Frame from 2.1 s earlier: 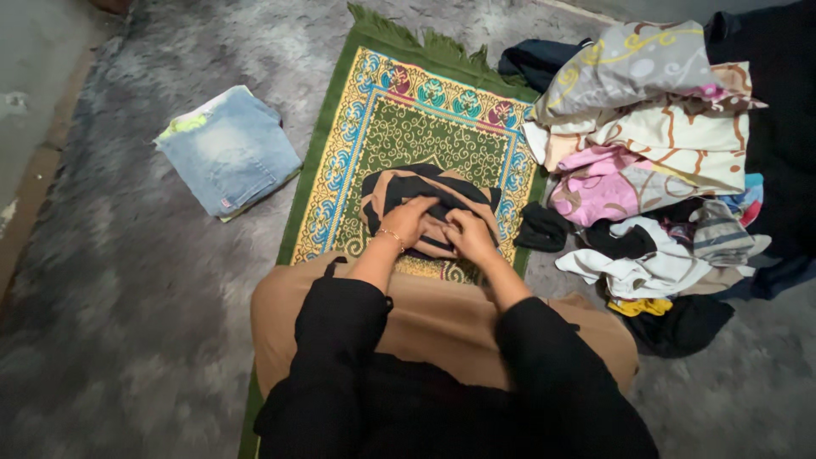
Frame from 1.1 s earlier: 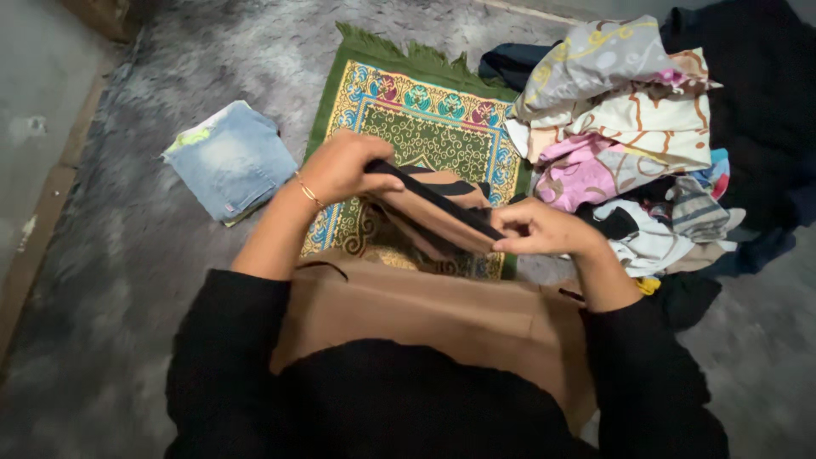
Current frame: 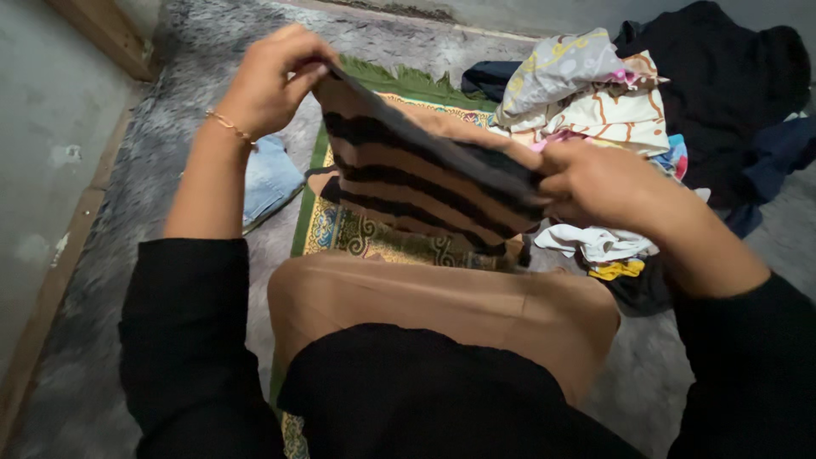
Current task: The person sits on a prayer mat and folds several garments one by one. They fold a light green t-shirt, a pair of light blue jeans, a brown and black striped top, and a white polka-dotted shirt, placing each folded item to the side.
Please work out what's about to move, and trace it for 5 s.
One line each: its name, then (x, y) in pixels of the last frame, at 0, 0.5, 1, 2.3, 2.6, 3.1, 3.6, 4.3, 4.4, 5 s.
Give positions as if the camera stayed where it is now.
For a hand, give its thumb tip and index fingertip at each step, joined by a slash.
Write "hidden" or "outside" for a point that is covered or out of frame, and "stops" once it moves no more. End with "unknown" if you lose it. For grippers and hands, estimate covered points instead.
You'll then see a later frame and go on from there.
brown and black striped top: (421, 176) (419, 213) (425, 195) (395, 141) (419, 167) (411, 178) (414, 176) (422, 140) (427, 158) (418, 88)
left hand: (324, 72)/(328, 64) (334, 83)/(336, 74) (306, 53)/(310, 45) outside (428, 99)/(431, 73) (350, 229)/(333, 227) (338, 200)/(327, 208) (315, 101)/(304, 82) (316, 103)/(304, 85) (291, 80)/(301, 80)
right hand: (552, 215)/(539, 198) (561, 337)/(576, 296) (587, 297)/(599, 269) (491, 173)/(497, 179) (502, 212)/(507, 211) (496, 226)/(499, 223) (512, 218)/(512, 214) (587, 129)/(590, 119) (574, 120)/(577, 111) (565, 129)/(566, 123)

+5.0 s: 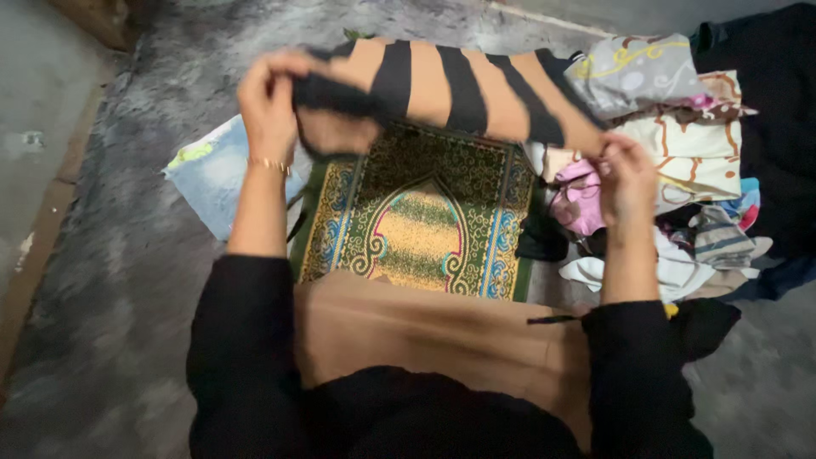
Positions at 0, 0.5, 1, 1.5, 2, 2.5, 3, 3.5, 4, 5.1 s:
brown and black striped top: (440, 92) (429, 175) (428, 173) (429, 164) (426, 166) (421, 183) (421, 177) stops
left hand: (285, 75)/(297, 77) (322, 239)/(332, 240) (321, 215)/(324, 214) (326, 194)/(322, 190) (323, 213)/(316, 206) (320, 218)/(310, 204) (332, 186)/(330, 179) (347, 197)/(348, 184) (344, 155)/(337, 145) (345, 129)/(345, 118)
right hand: (609, 149)/(611, 140) (516, 250)/(509, 247) (524, 230)/(524, 220) (516, 213)/(524, 200) (520, 226)/(526, 206) (502, 228)/(506, 214) (362, 223)/(356, 210) (391, 222)/(387, 201) (484, 180)/(488, 162) (512, 148)/(515, 146)

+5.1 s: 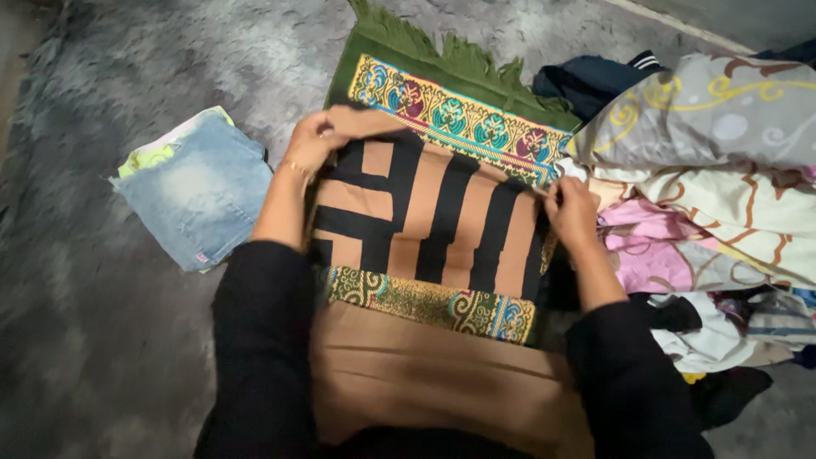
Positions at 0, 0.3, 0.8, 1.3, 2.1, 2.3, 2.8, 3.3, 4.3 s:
brown and black striped top: (433, 210) (435, 234) (433, 237) (435, 242) (436, 240) (443, 238) (444, 235) (439, 238) (437, 236)
left hand: (344, 143)/(346, 129) (314, 210)/(325, 202) (366, 243)/(371, 193) (343, 234)/(354, 219) (333, 245)/(341, 231) (362, 221)/(367, 205) (362, 179)/(359, 162) (353, 171)/(344, 149) (459, 272)/(457, 229)
right hand: (551, 191)/(555, 190) (545, 265)/(539, 253) (519, 234)/(529, 206) (369, 251)/(372, 236) (379, 273)/(374, 265) (413, 243)/(416, 231) (531, 218)/(538, 208) (535, 222)/(545, 214) (497, 256)/(527, 229)

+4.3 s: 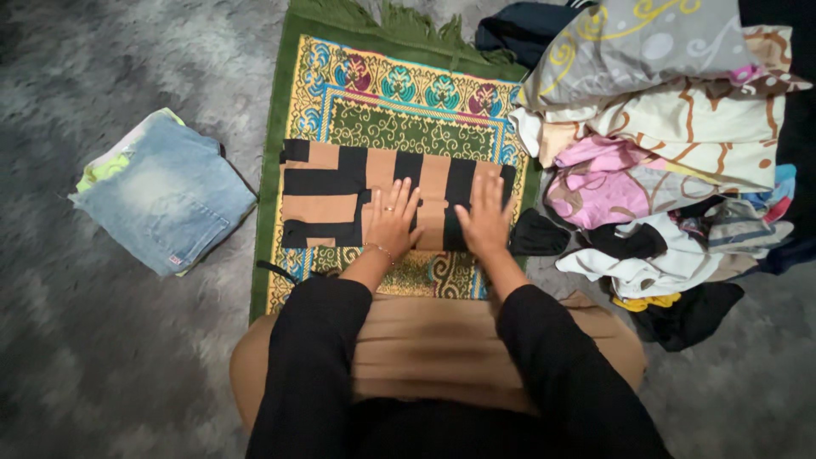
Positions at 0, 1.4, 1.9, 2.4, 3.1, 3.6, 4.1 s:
brown and black striped top: (398, 199) (348, 190) (347, 188) (349, 190) (387, 146) (420, 187) (420, 187)
left hand: (424, 229)/(415, 188) (325, 196)/(312, 166) (296, 186)/(285, 150) (336, 198)/(316, 157) (335, 124)/(374, 128) (369, 187)/(356, 168) (418, 194)/(393, 142)
right hand: (458, 208)/(482, 177) (339, 184)/(342, 160) (359, 191)/(378, 155) (367, 223)/(383, 191) (405, 191)/(394, 168) (418, 244)/(413, 228) (424, 196)/(451, 163)

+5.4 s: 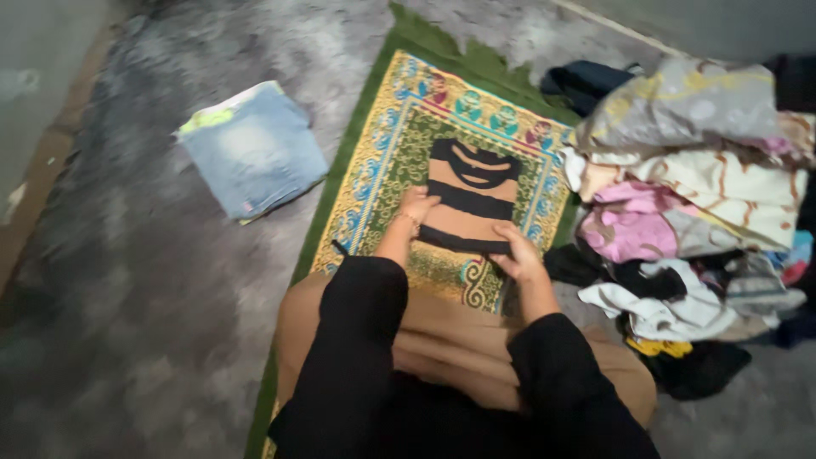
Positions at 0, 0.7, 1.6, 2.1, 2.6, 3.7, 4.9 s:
brown and black striped top: (469, 198) (264, 105) (234, 133) stops
white polka-dotted shirt: (663, 306) (663, 306) (663, 306) (663, 306) (663, 306) (669, 313) (583, 289)
left hand: (441, 197)/(438, 193) (227, 137)/(204, 88) (244, 171)/(194, 139) (276, 175)/(234, 138) (385, 197)/(372, 146) (578, 297)/(597, 278) (577, 289)/(603, 284)
right hand: (498, 227)/(499, 223) (319, 125)/(312, 101) (281, 174)/(269, 140) (338, 190)/(341, 155) (501, 207)/(519, 184) (683, 337)/(681, 330) (655, 248)/(658, 251)

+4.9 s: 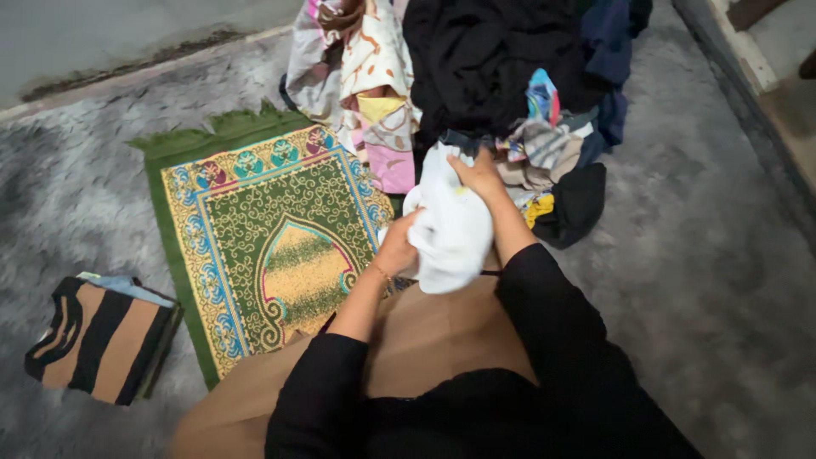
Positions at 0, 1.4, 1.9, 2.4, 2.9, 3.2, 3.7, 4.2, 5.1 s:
white polka-dotted shirt: (449, 223) (381, 218) (240, 242) (292, 265) (264, 277) (264, 277) (264, 277) (264, 277) (282, 258)
pink, cream and grey patterned sheet: (357, 89) (357, 89) (357, 89) (303, 103) (314, 99) (327, 89) outside (471, 28) (447, 35)
left hand: (426, 232)/(437, 213) (387, 187)/(371, 139) (126, 216)/(88, 202) (257, 233)/(236, 208) (328, 140)/(293, 135) (349, 120)/(331, 109) (503, 38)/(505, 36) (318, 164)/(314, 151) (195, 249)/(185, 246)
right hand: (464, 150)/(472, 148) (370, 231)/(339, 222) (319, 215)/(309, 193) (330, 127)/(354, 55) (359, 131)/(362, 107) (367, 117)/(365, 96) outside (484, 90)/(509, 39) (327, 209)/(332, 208)

